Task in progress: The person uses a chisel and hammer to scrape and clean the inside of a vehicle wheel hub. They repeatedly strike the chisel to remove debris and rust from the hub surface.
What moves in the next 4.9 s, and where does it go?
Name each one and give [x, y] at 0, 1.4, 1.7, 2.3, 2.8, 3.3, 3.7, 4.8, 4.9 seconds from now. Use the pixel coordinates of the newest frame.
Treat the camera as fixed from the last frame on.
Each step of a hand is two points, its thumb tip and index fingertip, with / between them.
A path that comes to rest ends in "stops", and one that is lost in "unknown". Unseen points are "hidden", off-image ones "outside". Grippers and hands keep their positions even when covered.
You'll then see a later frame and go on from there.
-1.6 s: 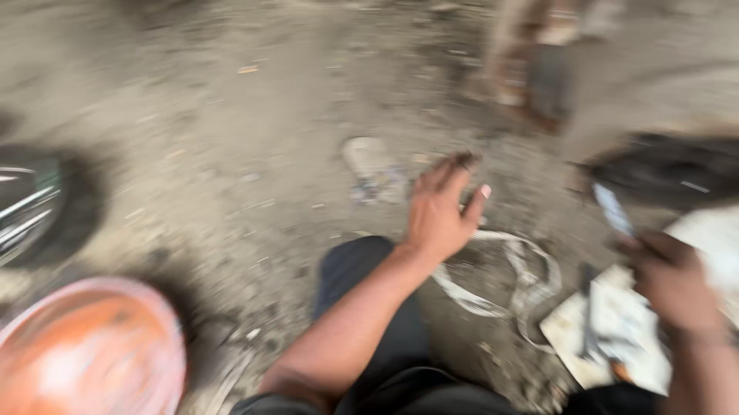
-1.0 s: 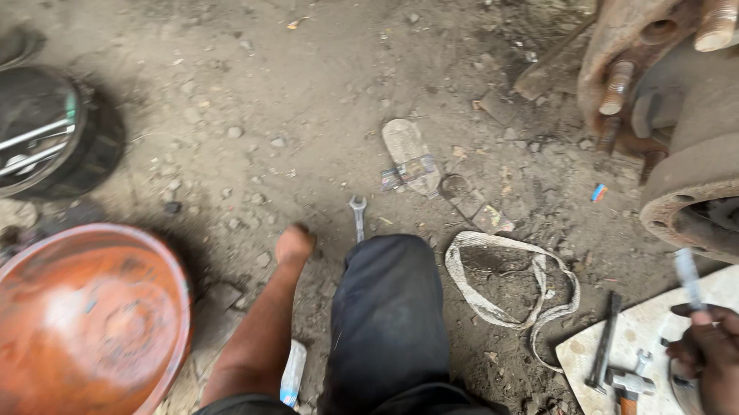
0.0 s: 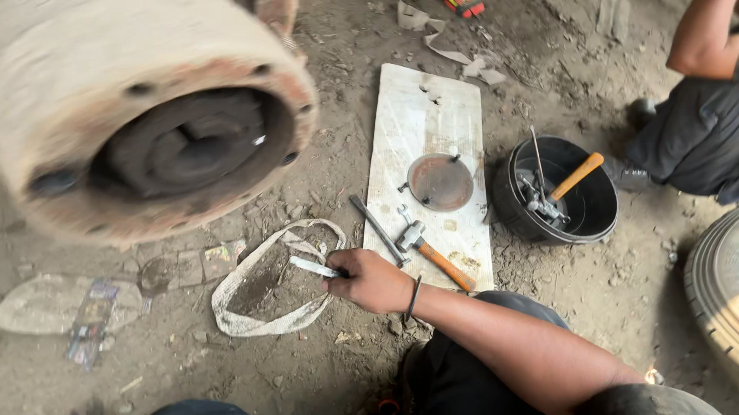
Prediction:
flat metal chisel blade: [314, 267] [321, 182] [306, 166] [321, 148] [309, 122] [307, 118] [298, 131] [302, 118] [297, 121]
left hand: [160, 375]/[149, 385] [291, 235]/[282, 213] [265, 11]/[236, 12] [291, 26]/[253, 36] [288, 18]/[248, 28] [294, 9]/[255, 31] [291, 6]/[251, 31] outside/[257, 29] outside/[260, 27]
right hand: [323, 289]/[336, 285] [346, 192]/[341, 199] [322, 183]/[324, 189] [324, 163]/[324, 179] [314, 149]/[315, 168] [314, 142]/[315, 161] [305, 146]/[308, 164] [313, 140]/[316, 157] [309, 142]/[315, 160]

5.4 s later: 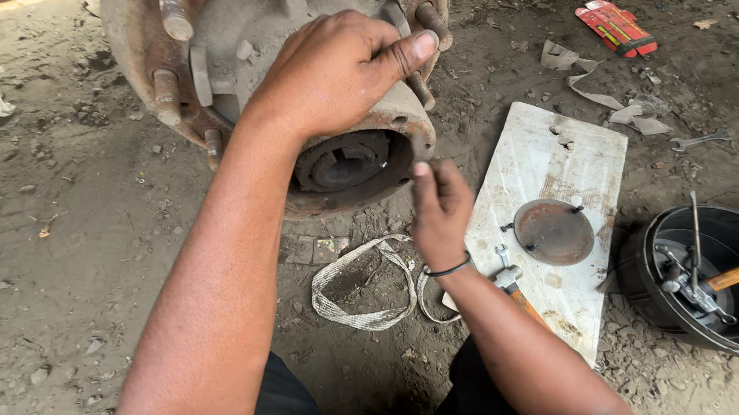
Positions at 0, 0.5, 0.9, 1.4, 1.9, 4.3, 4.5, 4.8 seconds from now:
flat metal chisel blade: [419, 150] [407, 151] [424, 149] [396, 147] [401, 153] [383, 176] [391, 162] [389, 165]
left hand: [432, 47]/[395, 76] [430, 45]/[395, 73] [431, 43]/[402, 72] [430, 38]/[407, 62] [438, 40]/[418, 47] unknown
right hand: [419, 170]/[418, 189] [410, 171]/[409, 184] [420, 164]/[419, 183] [411, 166]/[413, 182] [407, 175]/[412, 182] [410, 205]/[407, 191] [410, 185]/[412, 186] [403, 182]/[403, 178]

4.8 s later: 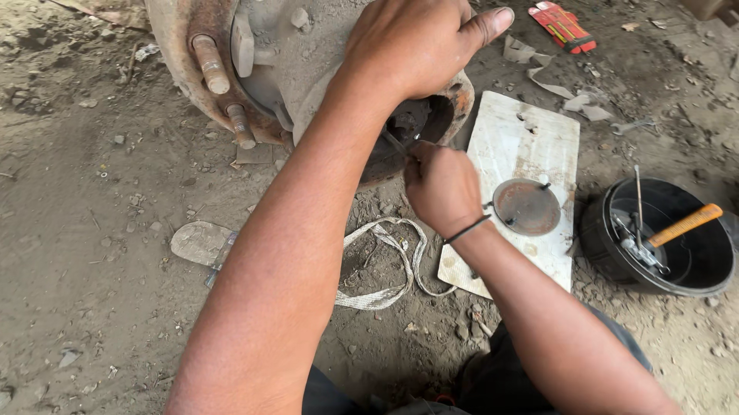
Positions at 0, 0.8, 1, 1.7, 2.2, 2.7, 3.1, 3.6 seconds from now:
flat metal chisel blade: [396, 144] [391, 160] [375, 165] [400, 139] [380, 153] [381, 156] [402, 146] [397, 146]
left hand: [508, 18]/[461, 35] [500, 46]/[452, 48] [495, 46]/[446, 46] [490, 42]/[440, 53] [487, 42]/[438, 50] [493, 42]/[441, 55] [492, 43]/[438, 55] [490, 42]/[443, 46]
right hand: [411, 159]/[409, 156] [391, 163]/[393, 162] [385, 166]/[384, 164] [414, 162]/[417, 167] [397, 161]/[393, 160] [388, 175]/[388, 180] [401, 167]/[397, 169] [396, 170]/[388, 172]

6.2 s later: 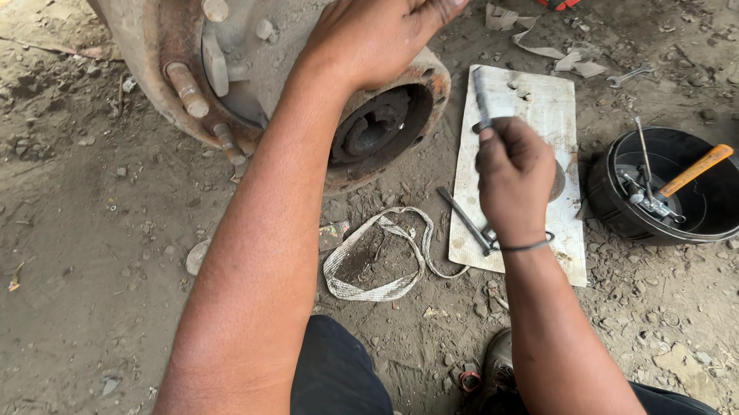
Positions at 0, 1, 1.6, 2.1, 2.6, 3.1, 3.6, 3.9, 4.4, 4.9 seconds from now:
flat metal chisel blade: [480, 98] [438, 131] [429, 62] [428, 100] [413, 103] [372, 92] [377, 106] [391, 98] [398, 85] [407, 79]
left hand: [461, 3]/outside [455, 6]/[409, 32] [447, 0]/[408, 9] outside/[375, 0] [348, 7]/[321, 13] [316, 17]/[291, 33] [295, 19]/[275, 40] [251, 80]/[247, 88] [274, 83]/[272, 106] [286, 78]/[280, 87]
right hand: [479, 130]/[474, 132] [445, 143]/[435, 151] [451, 97]/[454, 97] [441, 108]/[439, 107] [421, 121]/[420, 117] [392, 105]/[394, 116] [392, 120]/[397, 140] [403, 118]/[405, 134] [413, 107]/[417, 124] [426, 100]/[431, 118]

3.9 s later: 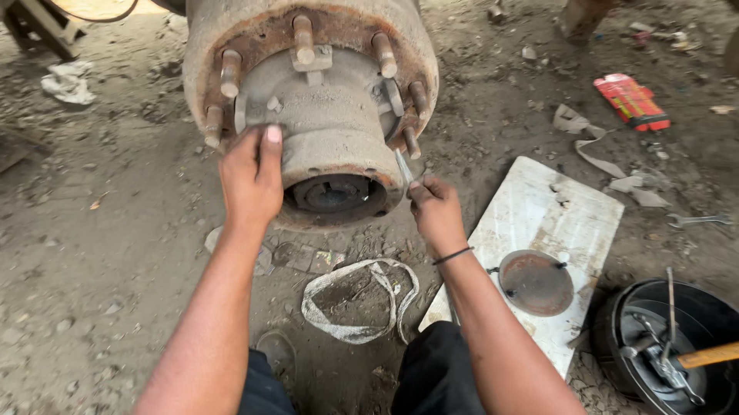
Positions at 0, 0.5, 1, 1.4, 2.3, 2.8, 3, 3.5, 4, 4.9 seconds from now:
flat metal chisel blade: [404, 168] [409, 161] [416, 160] [420, 164] [409, 155] [407, 156] [412, 157] [412, 154] [415, 149] [403, 152]
left hand: [272, 128]/[275, 130] [289, 134]/[287, 149] [296, 135]/[296, 138] [297, 136]/[297, 141] [296, 130]/[294, 137] [299, 129]/[295, 140] stops
right hand: [409, 188]/[407, 202] [416, 184]/[415, 199] [427, 182]/[425, 198] [430, 182]/[430, 198] [424, 174]/[427, 194] [425, 174]/[418, 188] [423, 170]/[427, 189] [423, 171]/[427, 190] [425, 170]/[430, 190] [420, 165]/[426, 186]

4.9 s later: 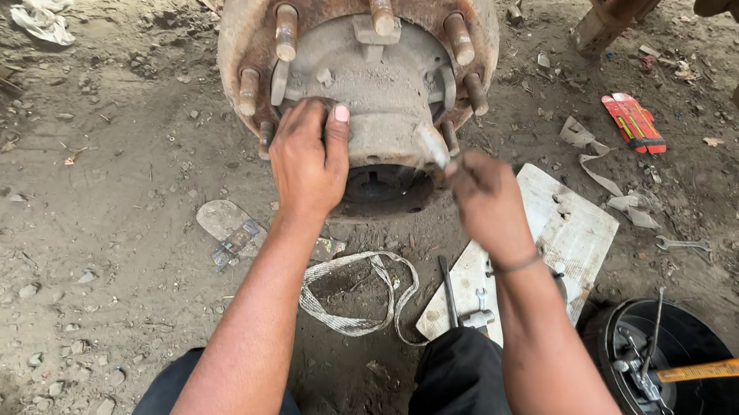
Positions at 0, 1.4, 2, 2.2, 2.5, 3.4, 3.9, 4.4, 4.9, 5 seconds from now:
flat metal chisel blade: [434, 146] [444, 148] [424, 166] [443, 184] [436, 168] [429, 196] [427, 190] [423, 157] [431, 161] [436, 172]
left hand: [339, 108]/[326, 122] [335, 109]/[325, 121] [321, 107]/[313, 120] [317, 107]/[315, 118] [312, 107]/[307, 119] stops
right hand: [450, 162]/[453, 185] [453, 176]/[453, 197] [436, 193]/[432, 210] [448, 200]/[442, 215] [437, 188]/[432, 203] [429, 192]/[426, 207] [430, 191]/[429, 202] [430, 183]/[430, 198] [435, 183]/[434, 192] [437, 182]/[437, 196]

